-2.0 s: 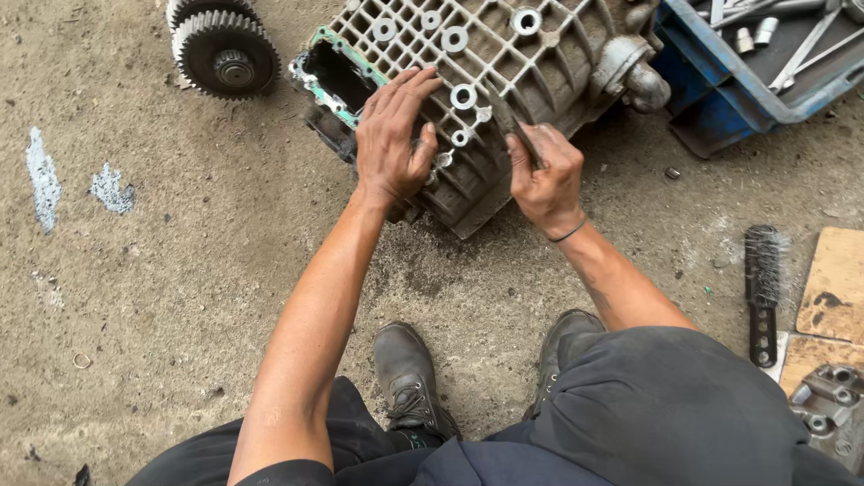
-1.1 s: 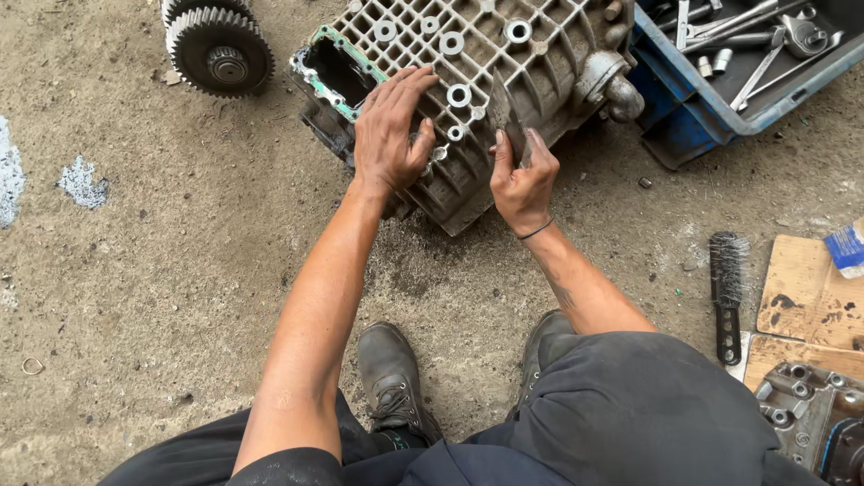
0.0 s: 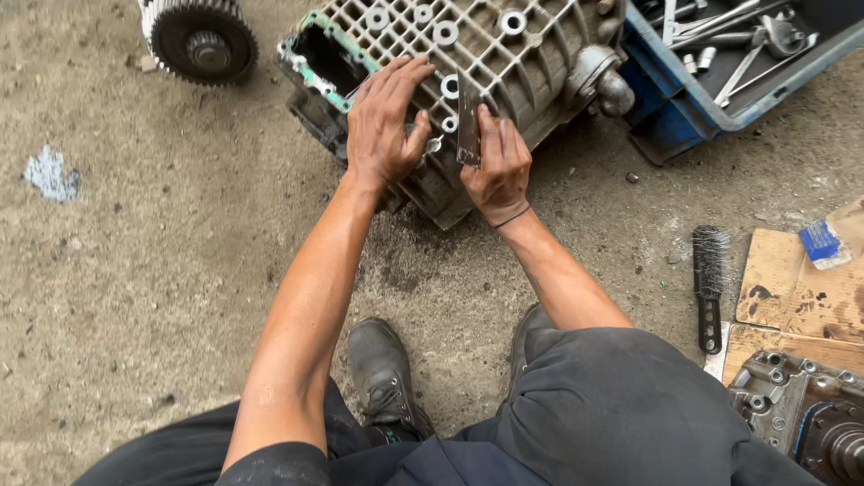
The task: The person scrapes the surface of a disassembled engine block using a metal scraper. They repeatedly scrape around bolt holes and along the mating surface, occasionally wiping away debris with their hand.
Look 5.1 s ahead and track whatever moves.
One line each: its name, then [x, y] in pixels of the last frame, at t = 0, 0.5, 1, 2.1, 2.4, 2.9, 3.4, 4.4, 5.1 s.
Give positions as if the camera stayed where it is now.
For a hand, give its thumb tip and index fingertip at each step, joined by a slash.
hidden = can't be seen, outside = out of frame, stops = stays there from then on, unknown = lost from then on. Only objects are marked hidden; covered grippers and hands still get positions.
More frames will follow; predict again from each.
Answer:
flat metal scraper: [467, 121] [484, 122] [549, 113] [583, 133] [589, 137] [584, 135] [589, 133] [576, 137] [569, 136]
right hand: [479, 132]/[485, 108] [487, 129]/[488, 114] [535, 128]/[532, 137] [597, 175]/[612, 172] [590, 170]/[623, 171] [582, 175]/[631, 185] [585, 179]/[645, 181] [572, 176]/[643, 181] [568, 172]/[651, 178]

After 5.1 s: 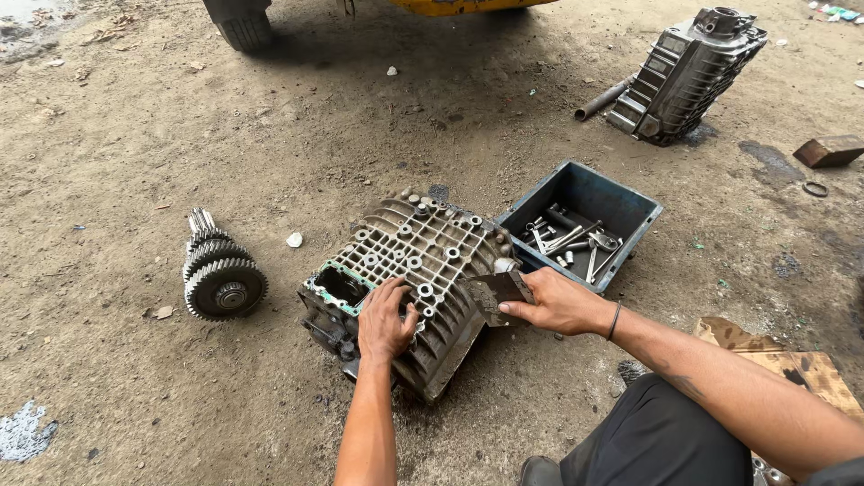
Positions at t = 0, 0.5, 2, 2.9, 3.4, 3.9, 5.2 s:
flat metal scraper: [497, 293] [498, 294] [511, 289] [478, 295] [480, 297] [477, 302] [482, 304]
left hand: [409, 304]/[406, 287] [409, 304]/[407, 287] [420, 306]/[420, 291] stops
right hand: [502, 309]/[542, 307] [504, 312]/[536, 308] [509, 299]/[513, 307] [481, 299]/[477, 303] [480, 304]/[475, 306] [480, 310]/[475, 307] [479, 310]/[473, 318]

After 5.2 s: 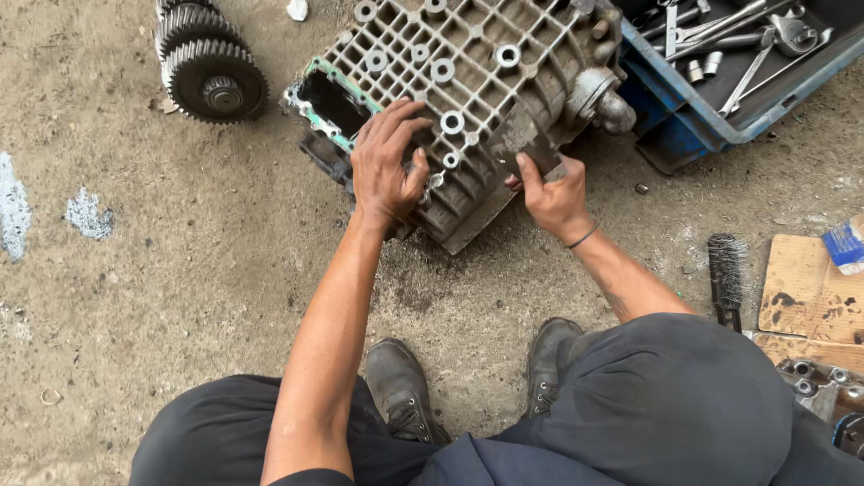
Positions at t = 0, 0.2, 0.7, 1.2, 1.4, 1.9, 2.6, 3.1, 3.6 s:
flat metal scraper: [524, 142] [516, 142] [523, 137] [521, 140] [504, 146] [512, 140] [521, 147] [525, 140] [526, 157]
right hand: [516, 155]/[508, 162] [515, 153]/[510, 158] [513, 156]/[505, 165] [515, 151]/[509, 163] [517, 154]/[508, 141] [516, 160]/[508, 161] [516, 158]/[507, 166] [524, 155]/[515, 160] [524, 164]/[515, 169]

